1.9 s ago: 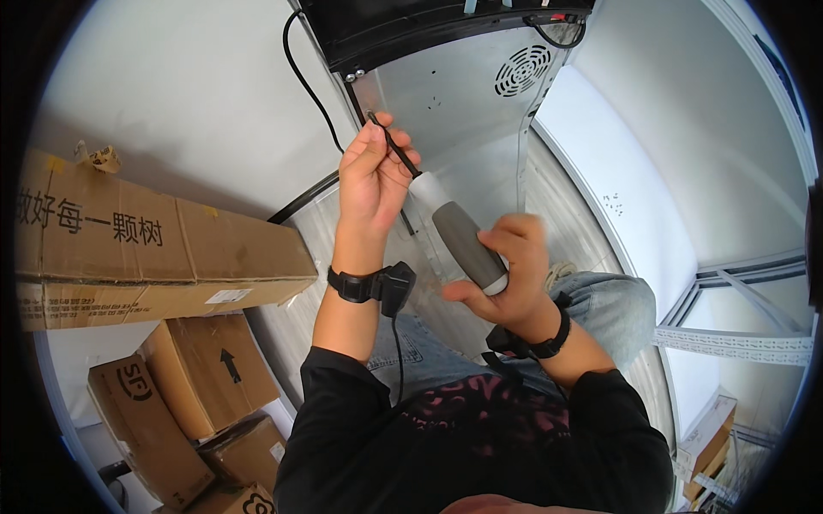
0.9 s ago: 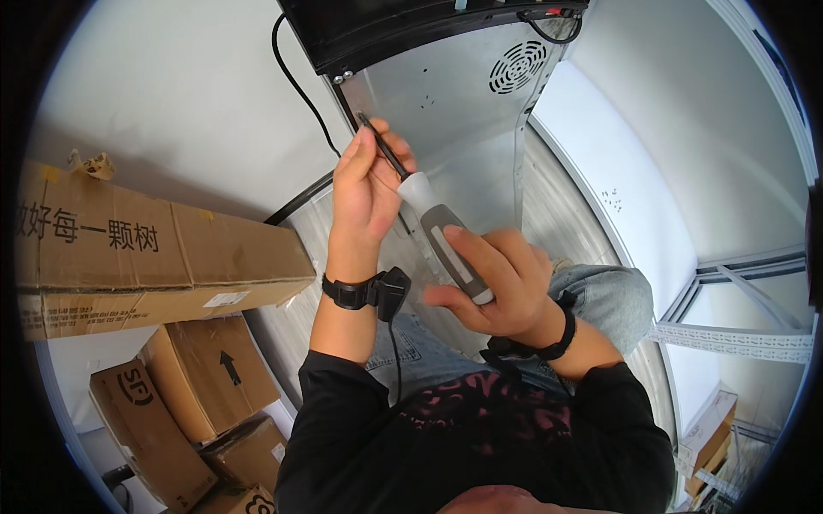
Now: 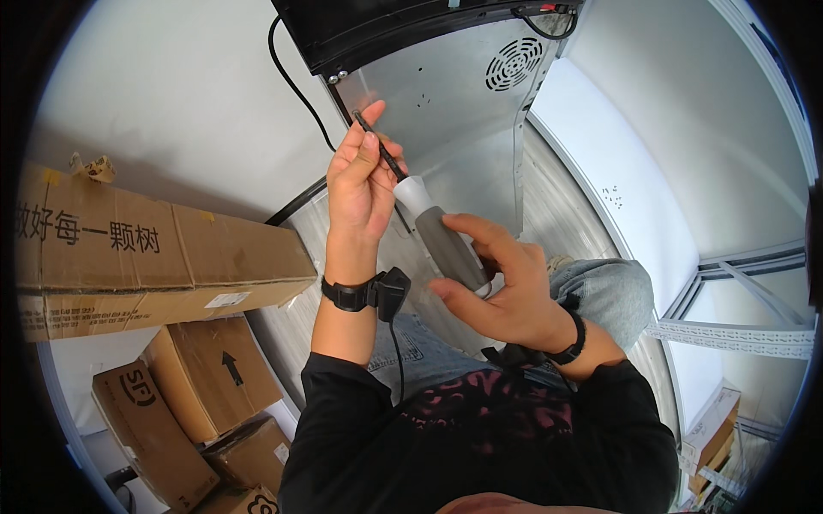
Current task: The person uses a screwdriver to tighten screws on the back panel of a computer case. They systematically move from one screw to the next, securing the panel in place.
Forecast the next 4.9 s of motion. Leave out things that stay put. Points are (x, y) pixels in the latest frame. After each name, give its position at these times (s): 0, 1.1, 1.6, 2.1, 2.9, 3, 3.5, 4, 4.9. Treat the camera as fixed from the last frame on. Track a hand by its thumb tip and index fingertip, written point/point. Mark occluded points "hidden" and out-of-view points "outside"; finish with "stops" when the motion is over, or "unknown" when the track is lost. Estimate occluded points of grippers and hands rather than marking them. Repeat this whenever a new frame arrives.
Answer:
grey and white screwdriver: (424, 212) (452, 207) (513, 176) (628, 146) (618, 218) (619, 218) (619, 207) (576, 170) (612, 138)
small metal screw: hidden hidden hidden hidden hidden (588, 191) (589, 167) (534, 134) (549, 96)
left hand: (367, 132)/(380, 106) (387, 129)/(380, 110) (430, 136)/(432, 120) (593, 119)/(593, 125) (587, 191)/(590, 186) (587, 192)/(590, 188) (586, 164)/(589, 168) (531, 135)/(538, 135) (549, 98)/(553, 96)
right hand: (438, 288)/(451, 221) (492, 247)/(478, 216) (563, 198)/(542, 177) (643, 148)/(637, 151) (626, 224)/(620, 223) (626, 223)/(620, 223) (626, 212)/(622, 209) (588, 174)/(580, 168) (624, 150)/(620, 136)

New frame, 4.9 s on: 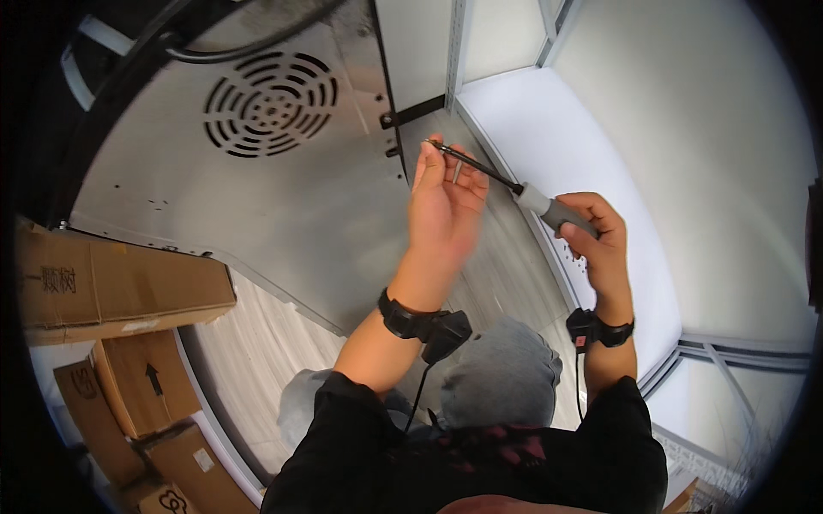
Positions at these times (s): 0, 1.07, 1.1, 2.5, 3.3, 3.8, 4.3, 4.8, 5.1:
grey and white screwdriver: (543, 207) (475, 244) (477, 244) (515, 236) (522, 228) (516, 228) (529, 228) (558, 227) (615, 252)
small metal screw: (427, 140) (385, 97) (387, 96) (449, 100) (455, 99) (450, 101) (458, 102) hidden hidden
left hand: (423, 146)/(438, 139) (386, 109)/(409, 104) (387, 108)/(410, 104) (456, 135)/(474, 131) (463, 138)/(482, 140) (456, 132)/(474, 132) (471, 136)/(480, 141) (515, 151)/(518, 154) (604, 203)/(604, 201)
right hand: (563, 228)/(560, 203) (486, 298)/(508, 268) (484, 298)/(505, 267) (506, 319)/(566, 277) (527, 309)/(581, 271) (515, 316)/(576, 263) (539, 314)/(584, 263) (569, 282)/(598, 252) (614, 267)/(617, 254)

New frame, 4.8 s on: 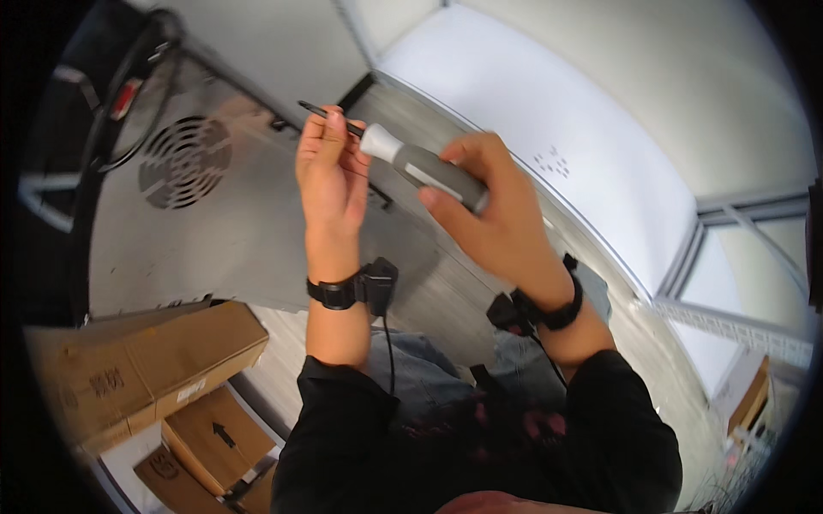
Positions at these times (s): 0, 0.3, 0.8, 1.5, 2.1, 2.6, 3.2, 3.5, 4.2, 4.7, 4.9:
grey and white screwdriver: (397, 153) (530, 143) (588, 151) (577, 144) (456, 179) (429, 206) (394, 210) (378, 213) stops
small metal screw: hidden hidden hidden hidden (353, 147) (336, 180) (311, 148) (304, 139) (295, 142) stops
left hand: (329, 114)/(338, 113) (483, 101)/(490, 99) (534, 161)/(529, 154) (513, 128)/(513, 130) (346, 153)/(352, 148) (329, 184)/(336, 181) (306, 154)/(317, 148) (300, 148)/(312, 142) (308, 152)/(323, 144) (312, 151)/(330, 149) (316, 152)/(332, 148)
right hand: (428, 198)/(452, 155) (535, 159)/(539, 144) (593, 163)/(599, 158) (586, 155)/(588, 148) (471, 188)/(466, 176) (450, 222)/(441, 200) (421, 244)/(415, 215) (401, 248)/(398, 218) (396, 245)/(391, 210) (406, 255)/(399, 212) (400, 254)/(403, 214)

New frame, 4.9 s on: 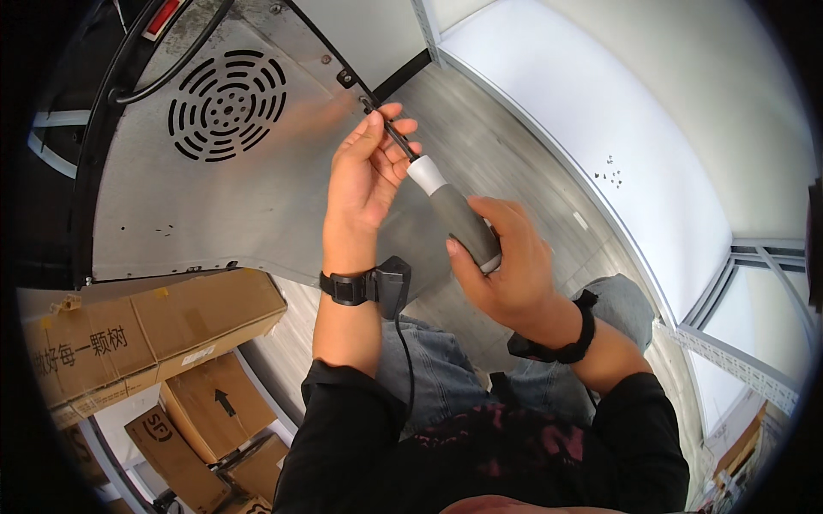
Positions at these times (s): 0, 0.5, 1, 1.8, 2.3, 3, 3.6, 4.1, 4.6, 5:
grey and white screwdriver: (437, 188) (438, 186) (440, 182) (432, 186) (435, 187) (428, 187) (538, 172) (659, 178) (654, 167) (589, 171)
left hand: (375, 117)/(393, 115) (374, 121)/(388, 121) (380, 123)/(390, 121) (377, 123)/(390, 110) (378, 122)/(387, 119) (375, 124)/(382, 125) (495, 120)/(496, 123) (599, 175)/(600, 167) (600, 181)/(600, 179) (491, 145)/(500, 142)
right hand: (461, 241)/(475, 199) (458, 243)/(476, 195) (456, 243)/(479, 194) (451, 240)/(474, 205) (448, 239)/(473, 195) (452, 236)/(455, 227) (548, 198)/(559, 177) (663, 196)/(670, 189) (661, 185)/(665, 177) (605, 184)/(597, 162)

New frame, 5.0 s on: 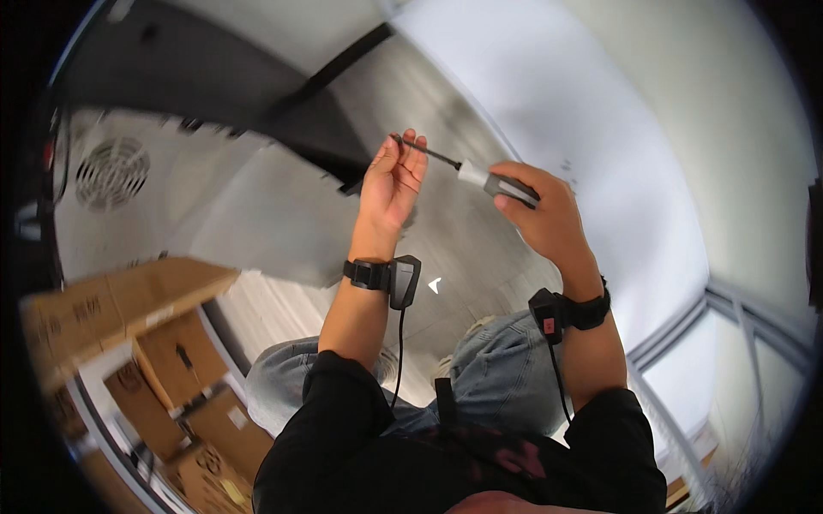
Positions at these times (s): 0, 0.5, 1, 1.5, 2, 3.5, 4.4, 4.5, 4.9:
grey and white screwdriver: (485, 180) (402, 261) (304, 334) (181, 355) (165, 348) (171, 338) stops
small metal screw: (392, 135) (291, 246) (259, 272) (144, 259) (135, 245) (112, 280) (119, 269) (119, 269) (114, 277)
left hand: (389, 140)/(397, 138) (287, 249)/(294, 247) (253, 268)/(260, 271) (143, 264)/(148, 255) (136, 251)/(139, 244) (146, 261)/(152, 259) (137, 274)/(143, 273) (131, 279)/(139, 278) (135, 271)/(146, 280)
right hand: (503, 198)/(500, 170) (427, 275)/(409, 247) (335, 350)/(307, 338) (206, 382)/(185, 369) (189, 373)/(164, 364) (185, 383)/(169, 375) (187, 371)/(179, 358) (181, 373)/(182, 351) (174, 377)/(174, 352)

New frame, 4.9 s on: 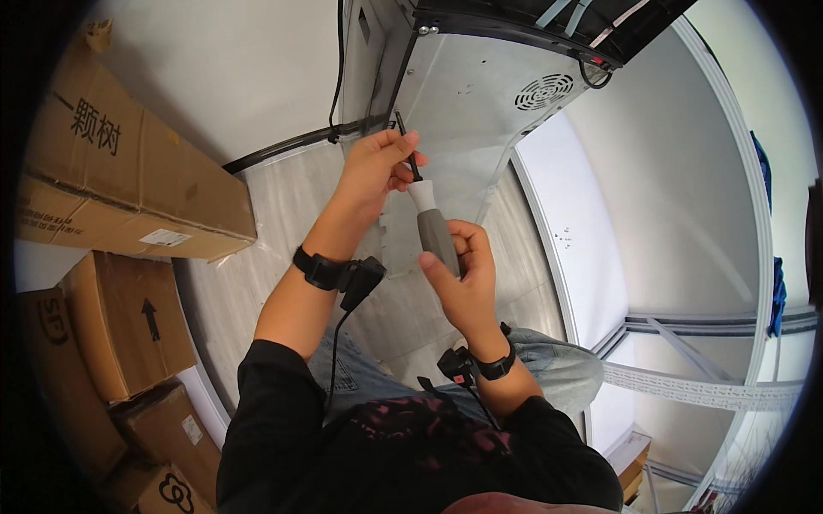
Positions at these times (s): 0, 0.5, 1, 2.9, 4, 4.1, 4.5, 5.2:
grey and white screwdriver: (427, 209) (420, 218) (550, 222) (564, 220) (486, 235) (472, 235) (451, 231) (435, 229)
small metal screw: (396, 113) hidden hidden hidden (421, 106) stops
small metal screw: hidden hidden hidden (526, 187) (421, 156) (420, 145) (410, 142) (423, 147)
left hand: (416, 132)/(410, 148) (414, 136)/(402, 154) (513, 177)/(513, 185) (519, 188)/(524, 189) (416, 157)/(425, 160) (414, 150)/(422, 153) (405, 144)/(414, 148) (411, 157)/(420, 160)
right hand: (432, 250)/(445, 222) (442, 255)/(418, 242) (562, 239)/(559, 228) (571, 229)/(563, 217) (496, 263)/(508, 240) (476, 266)/(490, 245) (452, 261)/(467, 242) (439, 272)/(450, 241)

